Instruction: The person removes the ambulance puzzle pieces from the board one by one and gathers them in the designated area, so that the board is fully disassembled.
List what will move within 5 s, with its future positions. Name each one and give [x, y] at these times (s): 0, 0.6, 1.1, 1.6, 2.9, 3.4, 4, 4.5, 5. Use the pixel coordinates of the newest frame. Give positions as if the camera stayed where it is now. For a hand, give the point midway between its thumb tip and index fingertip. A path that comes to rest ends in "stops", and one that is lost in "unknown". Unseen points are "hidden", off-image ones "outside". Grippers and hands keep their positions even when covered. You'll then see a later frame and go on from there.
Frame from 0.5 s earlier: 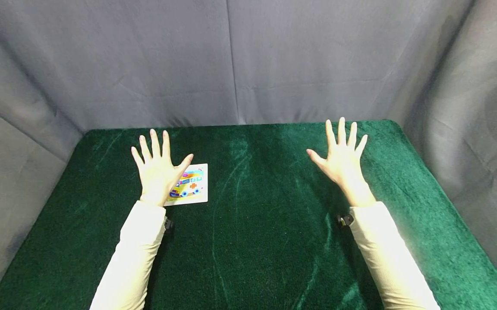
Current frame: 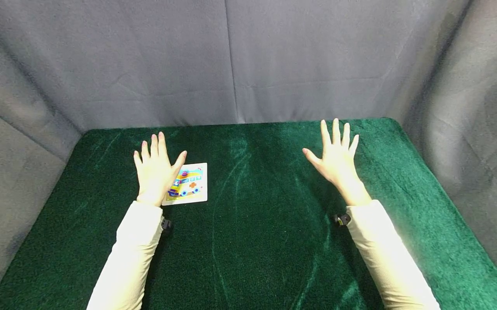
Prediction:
square ambulance puzzle board: [186, 183] [186, 183] [186, 183] [185, 183] [194, 180] [221, 179] [241, 179] [249, 180] [250, 182]
green corner puzzle piece: hidden [175, 172] [175, 172] [175, 172] [183, 168] [208, 167] [230, 168] [237, 169] [238, 170]
blue puzzle piece with purple siren: [186, 172] [186, 172] [186, 172] [185, 172] [195, 169] [220, 168] [240, 167] [245, 168] [245, 170]
blue and yellow corner puzzle piece: [197, 172] [197, 172] [197, 172] [196, 172] [207, 170] [231, 167] hidden hidden hidden
left hand: [179, 144] [173, 156] [170, 168] [173, 175] [182, 170] [205, 171] [224, 171] [231, 172] [233, 174]
right hand: [311, 136] [299, 144] [286, 151] [275, 156] [257, 158] [251, 159] [242, 164] [240, 168] [240, 170]

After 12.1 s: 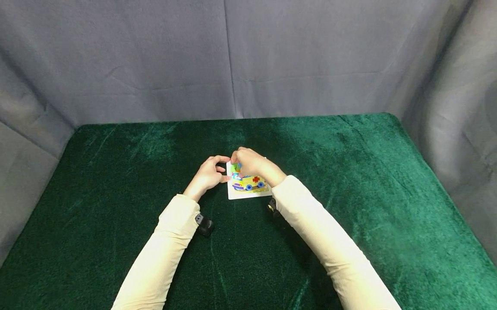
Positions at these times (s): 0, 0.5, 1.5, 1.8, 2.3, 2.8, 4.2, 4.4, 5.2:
green corner puzzle piece: [236, 168] [236, 167] [237, 167] [236, 168] [238, 167] [239, 167] [264, 149] [273, 151] [288, 159]
right hand: [237, 168] [237, 169] [237, 169] [237, 169] [237, 168] [238, 166] [269, 149] [276, 150] [290, 153]

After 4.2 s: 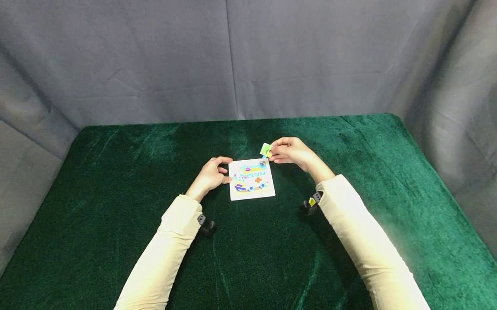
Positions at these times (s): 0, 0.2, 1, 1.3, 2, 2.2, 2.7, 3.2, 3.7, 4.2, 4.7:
green corner puzzle piece: [266, 150] [275, 152] [290, 159] stops
right hand: [271, 150] [278, 151] [292, 154] [293, 154] [293, 153] [283, 152] [257, 162] [249, 168] stops

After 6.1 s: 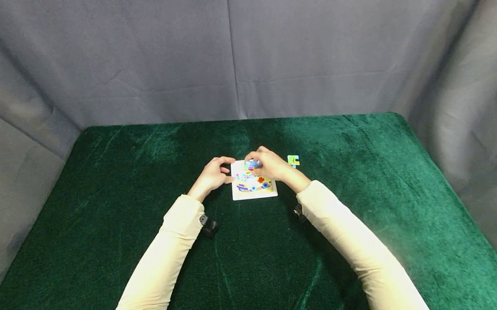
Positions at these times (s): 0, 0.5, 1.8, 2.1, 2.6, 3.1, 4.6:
blue puzzle piece with purple siren: [252, 166] [252, 165] [252, 167] [252, 167] [255, 165] [277, 155] [308, 158]
right hand: [250, 167] [250, 166] [254, 165] [254, 165] [260, 166] [281, 156] [311, 155]

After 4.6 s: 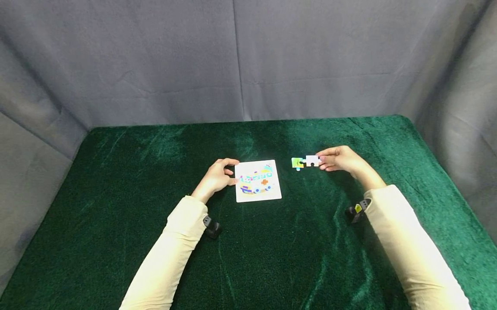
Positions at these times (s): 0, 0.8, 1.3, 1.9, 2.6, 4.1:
right hand: [315, 157] [317, 156] [307, 156] [273, 166] [266, 169] [267, 167]

